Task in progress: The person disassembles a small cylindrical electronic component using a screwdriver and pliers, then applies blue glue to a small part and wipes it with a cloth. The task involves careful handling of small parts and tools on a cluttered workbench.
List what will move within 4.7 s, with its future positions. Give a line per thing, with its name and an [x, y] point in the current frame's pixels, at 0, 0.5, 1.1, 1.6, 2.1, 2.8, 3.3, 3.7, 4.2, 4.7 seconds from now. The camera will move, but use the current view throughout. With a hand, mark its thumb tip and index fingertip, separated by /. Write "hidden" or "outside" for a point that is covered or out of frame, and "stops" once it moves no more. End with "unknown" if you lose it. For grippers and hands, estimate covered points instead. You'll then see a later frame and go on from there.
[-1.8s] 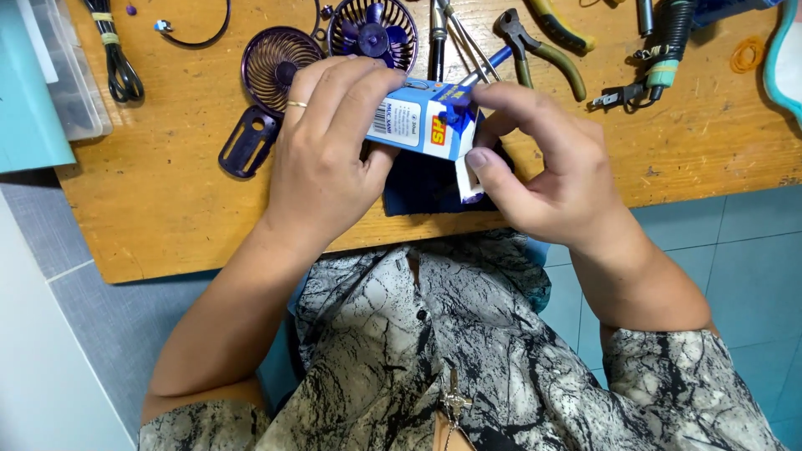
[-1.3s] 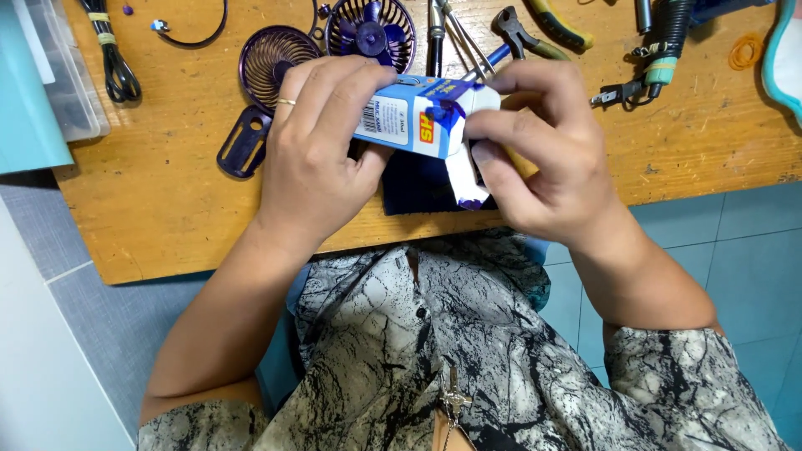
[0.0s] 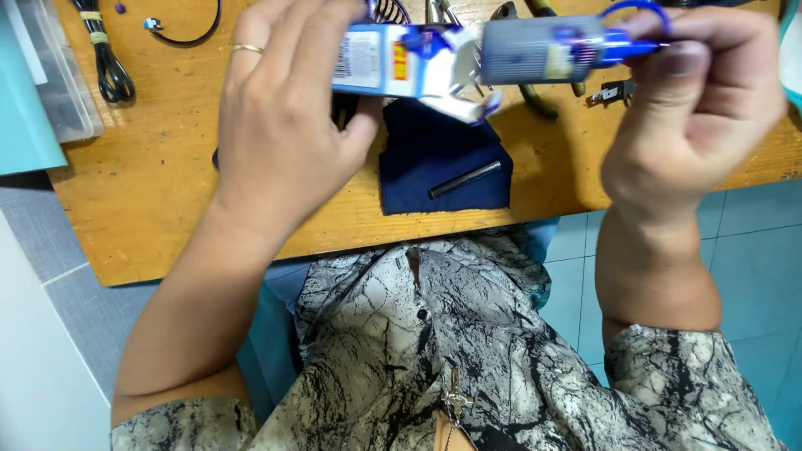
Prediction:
grey squeeze bottle with blue nozzle: [551, 50] [505, 80] [446, 125] [442, 143] [442, 154] [433, 126] [450, 95] [527, 86] [573, 92] [554, 167]
thin black cylindrical tube: [465, 179] [465, 179] [465, 179] [465, 179] [465, 179] [465, 179] [465, 179] [465, 179] [492, 162] [456, 163]
right hand: [686, 47]/[672, 34] [604, 74]/[601, 67] [519, 123]/[521, 116] [500, 131]/[500, 112] [495, 135]/[492, 128] [518, 113]/[514, 102] [461, 151]/[516, 63] [512, 126]/[585, 43] [556, 123]/[635, 47] [555, 192]/[602, 127]

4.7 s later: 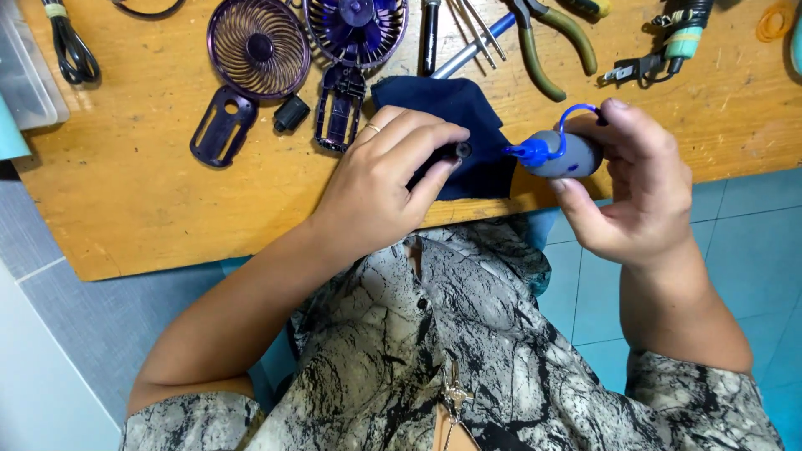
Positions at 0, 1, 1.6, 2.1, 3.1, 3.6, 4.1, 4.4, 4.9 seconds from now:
grey squeeze bottle with blue nozzle: [560, 154] [547, 169] [545, 169] [541, 162] [545, 167] [543, 166] [540, 169] [544, 168] [547, 168]
thin black cylindrical tube: [451, 152] [457, 170] [458, 165] [449, 163] [440, 191] [443, 186] stops
right hand: [560, 181]/[615, 110] [580, 192]/[558, 138] [588, 178]/[550, 134] [568, 195]/[556, 145] [548, 187]/[574, 132] [525, 186]/[554, 126] [525, 188]/[550, 133] [530, 186]/[555, 131] [533, 187]/[561, 131]

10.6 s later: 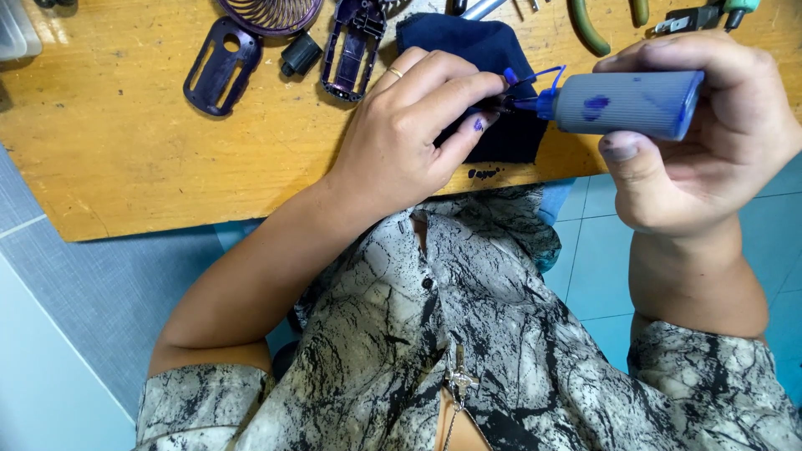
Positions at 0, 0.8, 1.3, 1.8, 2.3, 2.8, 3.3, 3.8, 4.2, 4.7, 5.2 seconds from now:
grey squeeze bottle with blue nozzle: [614, 104] [597, 111] [561, 110] [616, 70] [609, 73] stops
thin black cylindrical tube: [485, 105] [485, 106] [488, 106] [474, 106] [462, 108] [471, 109] [474, 126] stops
navy blue cloth: [479, 51] [479, 51] [479, 51] [479, 51] [479, 51] [494, 83] [480, 85] stops
left hand: [481, 109]/[498, 84] [480, 112]/[495, 85] [478, 114]/[502, 84] [478, 113]/[484, 86] [464, 116]/[472, 90] [472, 118]/[481, 92] [474, 132]/[482, 108] [465, 138]/[481, 113] [466, 136]/[481, 112] [463, 134]/[481, 110] [469, 138]/[481, 113]
right hand: [616, 138]/[660, 54] [606, 135]/[629, 78] [556, 137]/[566, 83] [590, 94]/[623, 55] [599, 110]/[638, 82] [533, 131]/[534, 124] [502, 195]/[502, 171] [460, 243]/[470, 175] [475, 234]/[473, 173] [473, 228]/[466, 166] [492, 240]/[473, 182]

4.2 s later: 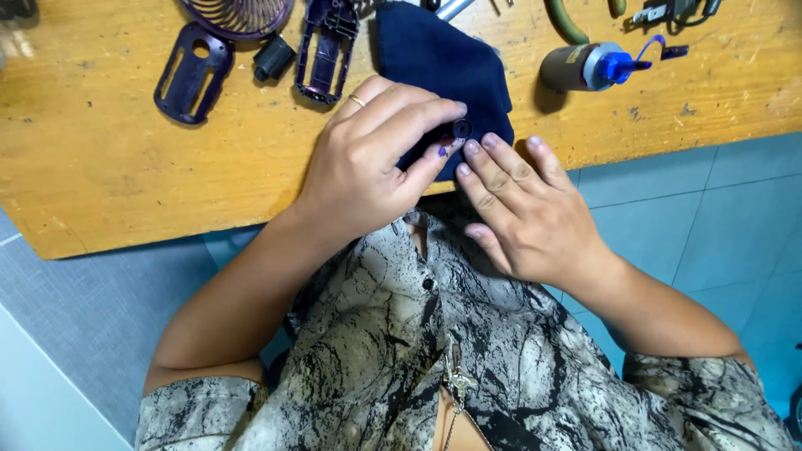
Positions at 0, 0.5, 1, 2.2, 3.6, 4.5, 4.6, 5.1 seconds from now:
thin black cylindrical tube: [456, 130] [453, 128] [453, 127] [460, 145] [510, 126] [496, 140] [496, 140] [490, 150]
navy blue cloth: [454, 83] [449, 77] [453, 82] [461, 86] [465, 108] [454, 112] stops
left hand: [445, 134]/[458, 108] [442, 132]/[458, 106] [448, 135]/[458, 110] [458, 151]/[468, 122] [403, 110]/[416, 99] [393, 108]/[407, 123] [391, 111]/[405, 123] [409, 144]/[408, 115]
right hand: [463, 231]/[457, 169] [460, 225]/[450, 163] [480, 236]/[457, 178] [503, 230]/[470, 173] [503, 131]/[510, 110] [490, 144]/[499, 124] [490, 145]/[498, 126] [483, 153]/[491, 134]

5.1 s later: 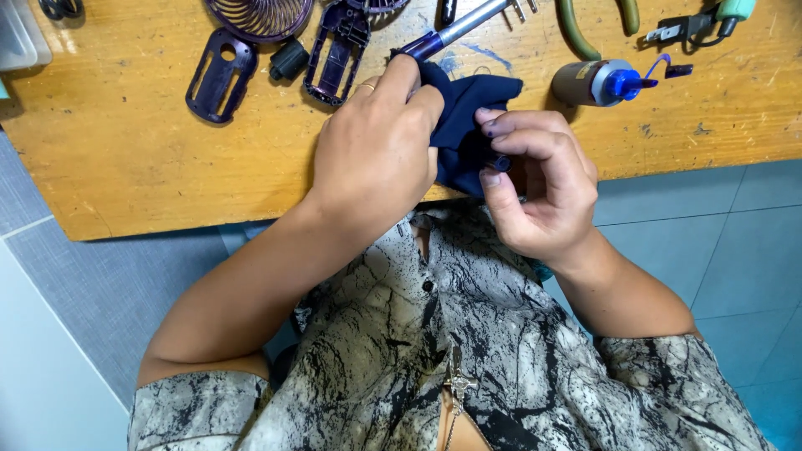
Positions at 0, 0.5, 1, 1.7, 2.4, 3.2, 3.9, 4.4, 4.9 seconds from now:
thin black cylindrical tube: [497, 162] [495, 161] [509, 136] [504, 129] [500, 128] [489, 135] [488, 133] [493, 132] [496, 130]
navy blue cloth: [461, 125] [464, 118] [461, 105] [460, 98] [470, 114] [465, 108] [439, 122] stops
purple mini fan body with handle: [343, 34] [341, 31] [345, 28] [338, 24] [338, 15] outside stops
left hand: [421, 152]/[421, 124] [427, 131]/[401, 113] [426, 159]/[419, 150] [431, 132]/[433, 103] [430, 84]/[434, 83] [418, 99]/[424, 69] unknown
right hand: [491, 165]/[499, 147] [489, 167]/[497, 149] [504, 140]/[510, 121] [497, 133]/[504, 108] [496, 130]/[503, 107] [485, 139]/[491, 116] [486, 137]/[487, 117] [489, 137]/[492, 116] [490, 136]/[494, 115]

